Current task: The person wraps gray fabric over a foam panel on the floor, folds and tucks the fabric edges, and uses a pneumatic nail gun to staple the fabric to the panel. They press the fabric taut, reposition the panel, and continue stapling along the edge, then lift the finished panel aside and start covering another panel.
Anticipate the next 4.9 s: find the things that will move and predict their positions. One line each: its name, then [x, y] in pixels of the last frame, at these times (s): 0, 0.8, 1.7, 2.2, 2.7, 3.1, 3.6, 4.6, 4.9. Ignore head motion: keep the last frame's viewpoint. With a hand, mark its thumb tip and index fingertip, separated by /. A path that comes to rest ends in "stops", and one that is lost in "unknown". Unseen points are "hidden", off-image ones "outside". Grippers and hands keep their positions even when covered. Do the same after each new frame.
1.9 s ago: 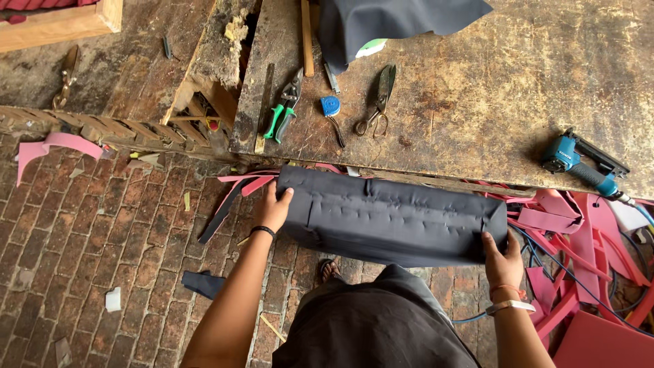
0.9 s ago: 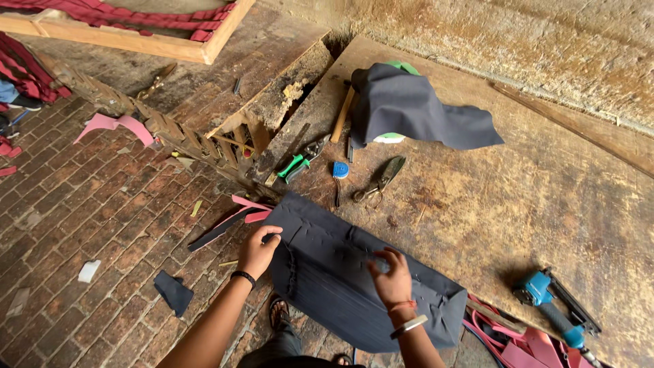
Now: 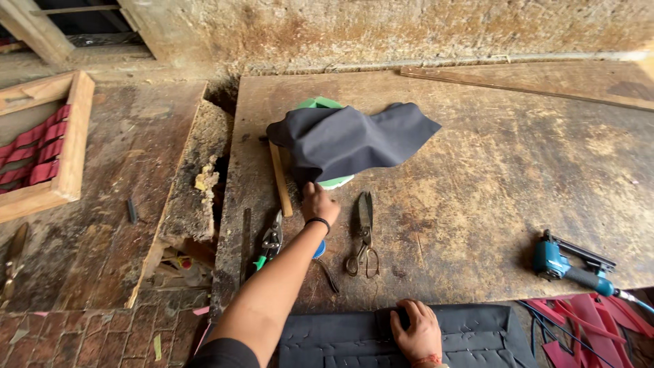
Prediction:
dark gray upholstered panel: [393, 339] outside stops
gray fabric sheet: [349, 138] [453, 222] [407, 345] [397, 336] [400, 341] [397, 342] [402, 286] [385, 337] [396, 343]
left hand: [334, 199]/[319, 185] [385, 150]/[407, 162] outside outside/[423, 337] [295, 343]/[271, 320] outside [156, 263]/[140, 258] [214, 357]/[200, 342] [453, 349]/[463, 338]
right hand: [393, 312]/[399, 303] [431, 236]/[396, 242] [551, 366]/[551, 362] [517, 352]/[519, 348] [505, 349]/[518, 351] [516, 360]/outside [571, 218]/[567, 229] outside outside

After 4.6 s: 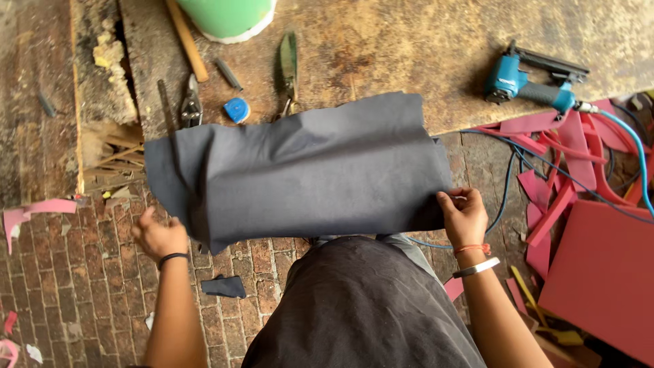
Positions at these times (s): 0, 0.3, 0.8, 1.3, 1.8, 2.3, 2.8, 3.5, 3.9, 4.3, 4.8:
gray fabric sheet: [312, 174] [308, 179] [327, 191] [324, 188] [305, 176] [321, 161] [330, 160] [318, 167] [311, 171] [331, 181] [323, 167]
left hand: [173, 215]/[152, 204] [389, 176]/[399, 165] [409, 172]/[413, 169] [416, 159]/[418, 152] [365, 163]/[371, 147] [210, 169]/[210, 180] [231, 152]/[221, 161] [217, 146]/[199, 141] [411, 169]/[426, 154] [418, 163]/[415, 159] [419, 162]/[419, 156]
right hand: [442, 194]/[451, 196] [437, 206]/[442, 204] [415, 209]/[430, 207] [423, 205]/[421, 211] [431, 193]/[430, 202] [429, 131]/[452, 134] [435, 115]/[448, 117] [443, 135]/[457, 135] [429, 202]/[445, 203] [421, 212]/[423, 221] [425, 211]/[423, 225]

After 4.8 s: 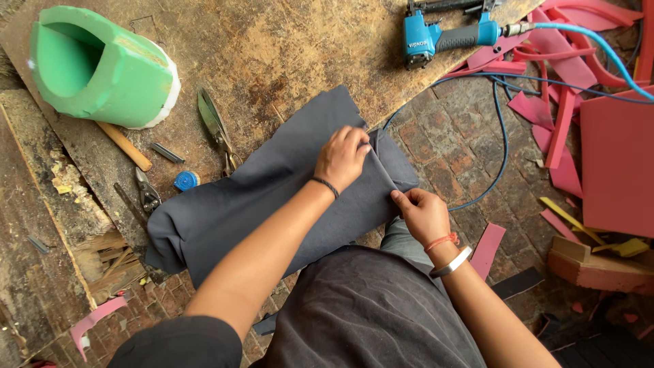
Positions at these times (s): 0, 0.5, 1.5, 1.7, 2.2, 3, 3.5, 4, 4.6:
gray fabric sheet: [276, 194] [277, 194] [276, 196] [278, 196] [283, 192] [273, 198] [262, 202] stops
blue pneumatic staple gun: [448, 33] [448, 33] [448, 33] [448, 33] [448, 33] [448, 33] [448, 33] [428, 31] [412, 113]
left hand: [367, 148]/[364, 143] [371, 141]/[367, 141] [384, 160]/[388, 156] [377, 150]/[376, 146] [373, 155]/[371, 152] [384, 157]/[387, 155] [386, 160]/[373, 140] [389, 162]/[376, 135] [394, 156]/[378, 128]
right hand: [394, 193]/[400, 206] [395, 189]/[403, 199] [397, 188]/[405, 199] [396, 188]/[405, 200] [395, 189]/[404, 201] [399, 187]/[407, 199] [431, 108]/[440, 95] [435, 52]/[436, 25] [423, 131]/[432, 108]

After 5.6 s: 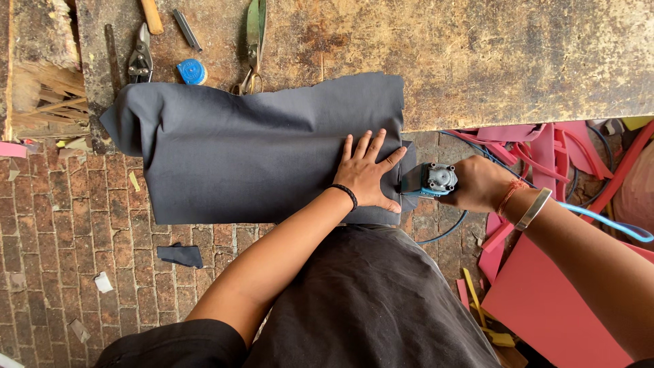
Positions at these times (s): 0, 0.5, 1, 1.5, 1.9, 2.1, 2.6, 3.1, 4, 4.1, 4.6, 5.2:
gray fabric sheet: [268, 153] [266, 151] [260, 145] [250, 145] [253, 140] [252, 137] [261, 140] [260, 144] [265, 146] stops
blue pneumatic staple gun: [434, 181] [442, 170] [464, 78] [470, 82] stops
large brass-handled scissors: [253, 49] [253, 49] [253, 49] [253, 49] [257, 21] [266, 20] [305, 43] [331, 50] stops
left hand: [397, 215]/[405, 148] [396, 214]/[402, 147] [370, 173]/[362, 135] [335, 166]/[320, 130] [303, 180]/[282, 144] [308, 193]/[292, 148] [301, 220]/[299, 158] [350, 198]/[351, 177] [376, 197]/[372, 185] [379, 189]/[375, 178] [374, 182]/[369, 179] [374, 197]/[376, 189]
right hand: [440, 200]/[460, 192] [442, 190]/[463, 183] [447, 100]/[460, 67] [294, 85]/[286, 74] [247, 70]/[257, 52] [265, 80]/[275, 48] [342, 72]/[350, 67] [381, 87]/[390, 91] [391, 191]/[386, 189] [388, 185]/[384, 182] [385, 186]/[387, 180] [390, 196]/[386, 189]

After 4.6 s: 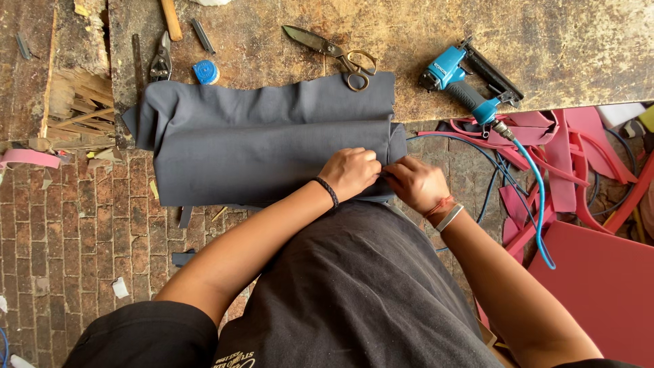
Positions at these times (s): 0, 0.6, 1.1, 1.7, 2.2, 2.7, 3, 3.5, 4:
gray fabric sheet: [271, 141] [271, 139] [271, 138] [268, 139] [270, 139] [268, 139] [262, 131] [279, 136] [267, 151]
blue pneumatic staple gun: [470, 82] [470, 82] [463, 75] [439, 170] [431, 173] [432, 124] [335, 93] [308, 85] [325, 88]
left hand: [376, 176]/[372, 173] [376, 190]/[378, 182] [379, 186]/[366, 188] [385, 191]/[372, 194] [387, 190]/[377, 192] [380, 192]/[382, 186] [291, 160]/[294, 155] [176, 180]/[178, 179] [164, 172]/[160, 155]
right hand: [387, 178]/[388, 172] [392, 188]/[388, 181] [445, 96]/[472, 43] [450, 194]/[461, 177] [442, 193]/[457, 182] [427, 145]/[436, 138] [343, 118]/[333, 77] [329, 115]/[328, 100] [380, 200]/[382, 184]

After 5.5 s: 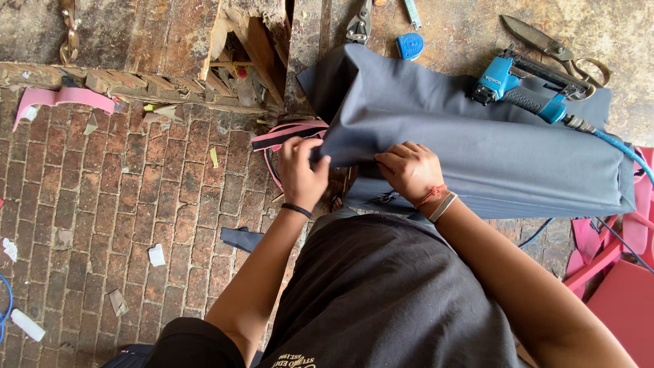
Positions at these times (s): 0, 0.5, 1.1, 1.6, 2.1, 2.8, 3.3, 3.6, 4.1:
gray fabric sheet: [455, 133] [465, 134] [455, 127] [442, 124] [463, 124] [459, 144] [455, 143] [458, 141] [464, 150]
blue pneumatic staple gun: [526, 88] [526, 88] [526, 88] [503, 74] [458, 176] [400, 217] [391, 210] [395, 218] [509, 300]
left hand: [327, 158]/[320, 145] [360, 169]/[362, 169] [349, 172]/[354, 171] [335, 162]/[332, 166] [351, 179]/[350, 174] [359, 192]/[356, 188] [357, 190]/[353, 188] [356, 189]/[348, 188] [428, 215]/[451, 186]
right hand: [379, 165]/[378, 159] [378, 175]/[375, 168] [449, 141]/[454, 127] [500, 109]/[512, 72] [445, 194]/[456, 198] [391, 226]/[397, 238] [380, 219]/[385, 228] [385, 222]/[394, 235] [491, 287]/[494, 295]

